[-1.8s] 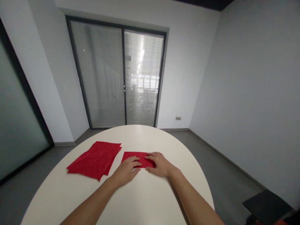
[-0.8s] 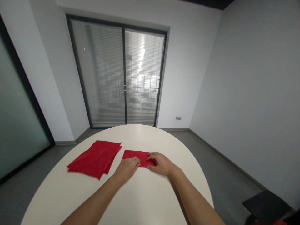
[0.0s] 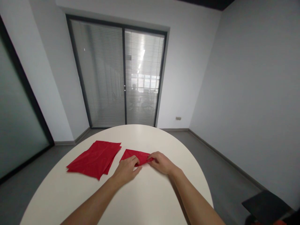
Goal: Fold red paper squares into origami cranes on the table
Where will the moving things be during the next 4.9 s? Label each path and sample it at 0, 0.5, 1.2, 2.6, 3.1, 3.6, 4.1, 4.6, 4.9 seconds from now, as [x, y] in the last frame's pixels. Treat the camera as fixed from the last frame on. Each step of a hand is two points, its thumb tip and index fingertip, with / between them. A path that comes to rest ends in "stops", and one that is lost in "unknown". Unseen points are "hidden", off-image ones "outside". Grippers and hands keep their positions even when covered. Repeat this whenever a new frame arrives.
red paper sheet: [140, 157] [140, 158] [140, 162] [144, 165] [144, 168] [145, 169] [140, 165] stops
left hand: [140, 165]/[138, 166] [137, 162]/[140, 161] [142, 171]/[145, 166] [135, 158]/[135, 154] [131, 162]/[136, 160] [129, 162]/[135, 162] [134, 165]/[140, 159] [138, 170]/[140, 160] [137, 170]/[140, 159]
right hand: [150, 162]/[148, 162] [148, 156]/[146, 152] [146, 162]/[143, 153] [146, 160]/[146, 157] [150, 160]/[148, 161] [151, 162]/[144, 161] [141, 165]/[136, 161] [140, 166]/[138, 155] [141, 171]/[142, 155]

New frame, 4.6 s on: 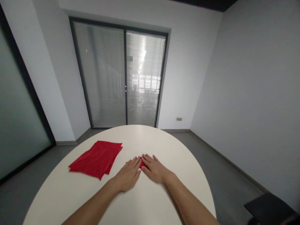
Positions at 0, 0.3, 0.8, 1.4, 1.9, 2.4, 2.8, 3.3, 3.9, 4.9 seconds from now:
left hand: [140, 171]/[142, 161] [140, 171]/[142, 161] [139, 168]/[142, 164] [140, 168]/[141, 166] [135, 160]/[138, 158] [132, 156]/[136, 151] [132, 158]/[133, 155] [133, 158]/[136, 152] [135, 169]/[137, 159] [138, 170]/[141, 162]
right hand: [142, 167]/[140, 156] [143, 172]/[144, 156] [148, 169]/[144, 159] [147, 165]/[143, 167] [145, 165]/[144, 151] [147, 160]/[145, 147] [147, 164]/[137, 155] [139, 174]/[133, 164] [140, 170]/[138, 159] [147, 172]/[143, 164]

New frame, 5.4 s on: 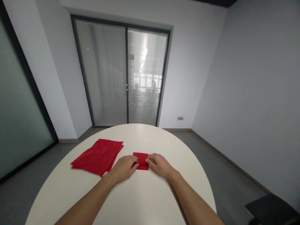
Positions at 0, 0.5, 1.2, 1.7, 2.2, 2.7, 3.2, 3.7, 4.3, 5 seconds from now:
left hand: [138, 164]/[139, 163] [135, 164]/[140, 158] [139, 168]/[145, 165] [140, 170]/[145, 164] [139, 173]/[144, 162] [139, 164]/[141, 162] [135, 163]/[140, 157] [137, 164]/[141, 159] [138, 167]/[141, 158] [141, 171]/[144, 161]
right hand: [147, 160]/[147, 165] [147, 160]/[144, 156] [145, 163]/[142, 160] [145, 168]/[141, 161] [150, 166]/[142, 162] [145, 167]/[143, 166] [147, 163]/[142, 161] [146, 165]/[141, 164] [148, 165]/[147, 168] [146, 168]/[141, 162]

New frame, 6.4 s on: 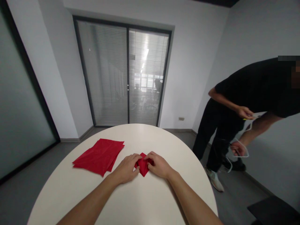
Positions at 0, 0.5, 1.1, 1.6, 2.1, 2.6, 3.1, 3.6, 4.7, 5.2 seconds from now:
red paper sheet: [143, 164] [143, 164] [144, 165] [145, 165] [144, 165] [145, 165] [145, 166] [145, 168] [146, 170] [146, 173]
left hand: [138, 168]/[145, 160] [138, 163]/[140, 165] [136, 160]/[137, 160] [136, 159]/[136, 158] [136, 160]/[136, 159] [138, 157]/[140, 158] [138, 155]/[138, 152] [139, 153]/[140, 153] [141, 155]/[141, 160] [142, 159]/[144, 163]
right hand: [150, 165]/[144, 160] [149, 161]/[146, 162] [150, 157]/[149, 155] [149, 158]/[150, 156] [149, 160]/[148, 156] [149, 157]/[148, 157] [149, 157]/[149, 156] [149, 156]/[149, 155] [150, 148]/[149, 149] [150, 151]/[148, 151]

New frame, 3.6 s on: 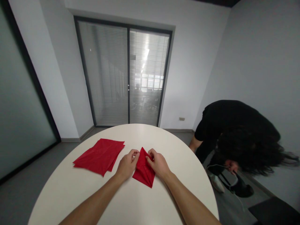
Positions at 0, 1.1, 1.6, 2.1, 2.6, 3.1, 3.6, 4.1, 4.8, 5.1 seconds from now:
left hand: [139, 154]/[139, 154] [140, 157]/[140, 161] [142, 160]/[143, 163] [138, 161]/[139, 160] [134, 159]/[133, 154] [132, 155]/[132, 156] [133, 155]/[132, 156] [132, 158]/[134, 158] [130, 154]/[132, 153] [129, 152]/[132, 149]
right hand: [148, 157]/[148, 157] [148, 150]/[148, 151] [149, 152]/[147, 153] [149, 151]/[148, 148] [143, 162]/[142, 157] [142, 166]/[140, 160] [141, 166]/[140, 160] [142, 166]/[140, 160] [140, 170]/[139, 165] [141, 168]/[139, 166]

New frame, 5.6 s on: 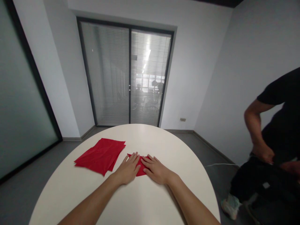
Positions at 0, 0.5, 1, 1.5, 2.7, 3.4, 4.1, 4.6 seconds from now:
red paper sheet: [141, 166] [141, 164] [146, 160] [144, 163] [144, 157] [143, 161] [142, 159] [140, 161]
left hand: [139, 166]/[141, 157] [136, 163]/[137, 154] [140, 166]/[143, 160] [139, 168]/[143, 163] [139, 157]/[140, 156] [137, 160]/[139, 155] [141, 165]/[141, 164] [135, 161]/[135, 165]
right hand: [144, 169]/[140, 160] [147, 167]/[143, 158] [153, 162]/[148, 158] [149, 169]/[145, 164] [150, 157]/[149, 156] [150, 160]/[150, 162] [150, 161]/[147, 162] [146, 166]/[144, 149]

